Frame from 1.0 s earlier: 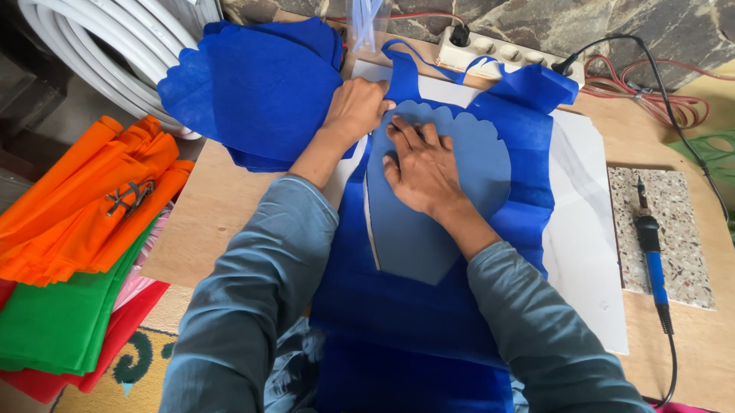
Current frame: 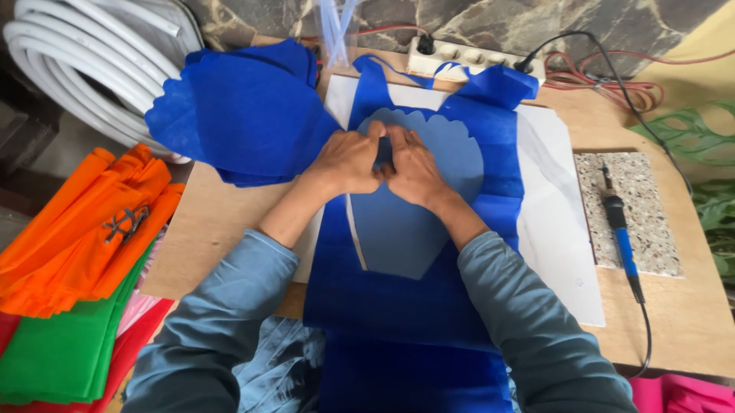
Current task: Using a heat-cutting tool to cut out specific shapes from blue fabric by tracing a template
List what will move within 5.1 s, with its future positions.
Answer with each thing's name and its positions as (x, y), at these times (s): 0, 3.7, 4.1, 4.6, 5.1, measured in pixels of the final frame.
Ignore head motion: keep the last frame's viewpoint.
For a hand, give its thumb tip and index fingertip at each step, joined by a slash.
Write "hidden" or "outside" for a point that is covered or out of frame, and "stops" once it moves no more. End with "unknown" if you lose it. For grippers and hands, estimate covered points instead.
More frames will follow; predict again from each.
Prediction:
blue and black soldering iron: (619, 227) hidden (418, 83) (415, 87) (410, 91)
grey-blue scalloped petal template: (411, 195) (397, 188) (410, 189) (419, 195) (419, 196)
left hand: (375, 175)/(377, 138) (385, 210)/(378, 161) (397, 218)/(390, 167) (403, 224)/(396, 171) (403, 227)/(395, 172)

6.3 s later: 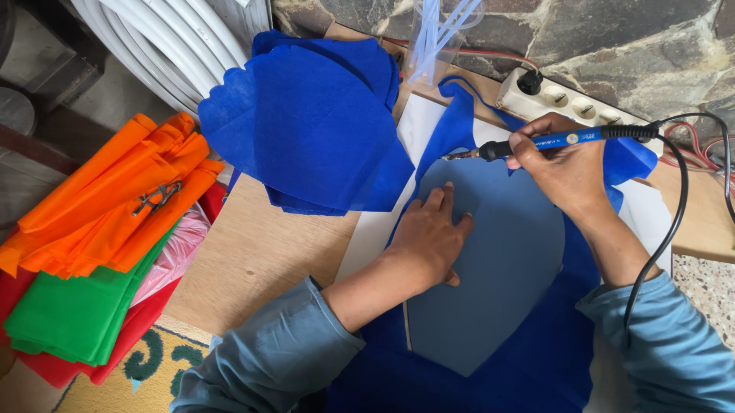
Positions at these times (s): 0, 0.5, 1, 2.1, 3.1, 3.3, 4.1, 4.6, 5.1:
blue and black soldering iron: (544, 142) (553, 136) (561, 132) (577, 136) (587, 137) (589, 137) (591, 152) stops
left hand: (457, 283)/(468, 216) (457, 284)/(468, 217) (457, 286)/(469, 210) (457, 287)/(481, 197) stops
right hand: (514, 135)/(516, 141) (523, 128)/(526, 136) (530, 123)/(531, 133) (543, 127)/(545, 135) (552, 128)/(555, 139) (553, 128)/(556, 141) (561, 144)/(566, 148) stops

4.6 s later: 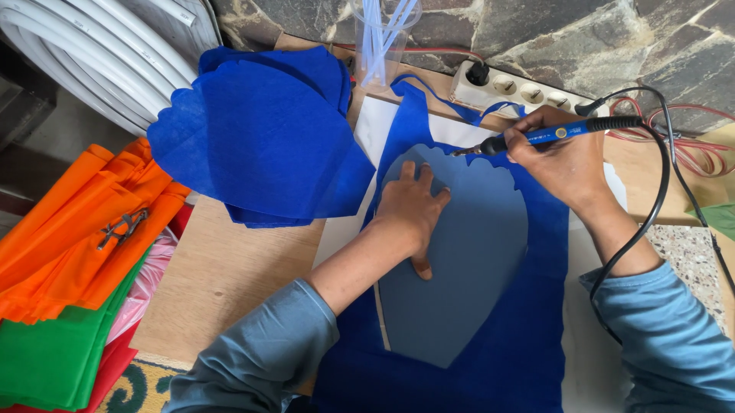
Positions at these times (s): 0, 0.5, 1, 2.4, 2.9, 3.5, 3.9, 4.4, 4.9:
blue and black soldering iron: (540, 135) (539, 136) (524, 134) (479, 150) (671, 193) outside (673, 301) stops
left hand: (431, 281)/(448, 191) (432, 281)/(449, 190) (431, 282)/(448, 190) (405, 269)/(437, 201) (425, 275)/(439, 194) (423, 274)/(441, 196) (421, 274)/(440, 193) (422, 273)/(439, 195) (424, 279)/(464, 218)
right hand: (511, 132)/(515, 137) (510, 132)/(512, 137) (498, 131)/(501, 134) (450, 140)/(456, 141) (638, 168)/(640, 177) outside/(731, 318) (701, 319)/(656, 284) outside/(689, 292) (542, 205)/(561, 170)

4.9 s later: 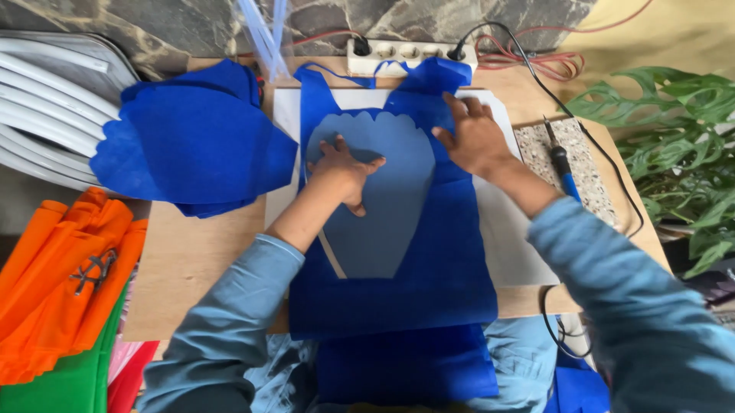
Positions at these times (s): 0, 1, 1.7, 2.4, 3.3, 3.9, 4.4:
blue and black soldering iron: (564, 172) (564, 172) (564, 172) (566, 180) (482, 84) (469, 97) (468, 99)
left hand: (363, 216)/(383, 160) (356, 211)/(386, 162) (353, 202)/(405, 161) (361, 215)/(406, 161) (369, 216)/(391, 151) (358, 198)/(398, 156) (358, 199)/(398, 156)
right hand: (438, 131)/(444, 99) (414, 115)/(431, 95) (418, 111)/(427, 98) (605, 196)/(557, 183) (477, 80)/(479, 77) (462, 90)/(468, 88) (460, 93)/(468, 90)

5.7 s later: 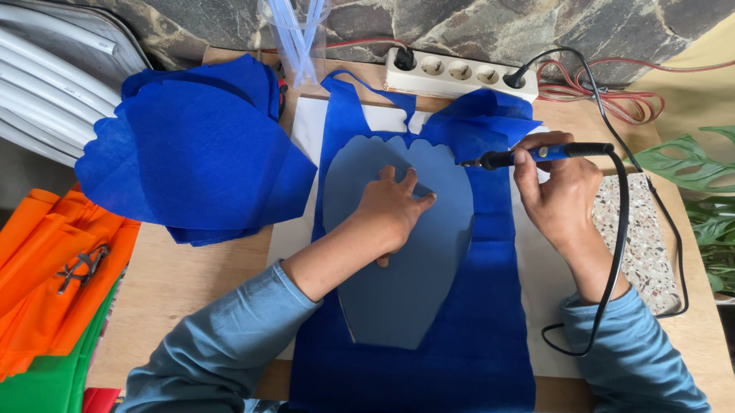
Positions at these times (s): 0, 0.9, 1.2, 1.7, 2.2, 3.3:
blue and black soldering iron: (532, 155) (538, 155) (548, 144) (509, 136) (502, 133) (485, 133)
left hand: (374, 247)/(429, 200) (381, 262)/(434, 195) (379, 263)/(432, 196) (380, 263)/(432, 196) (378, 236)/(429, 199) (380, 264)/(432, 198)
right hand: (521, 150)/(530, 148) (531, 149)/(533, 153) (536, 136)/(539, 138) (497, 132)/(504, 132) (489, 130)/(498, 129) (471, 128)/(480, 128)

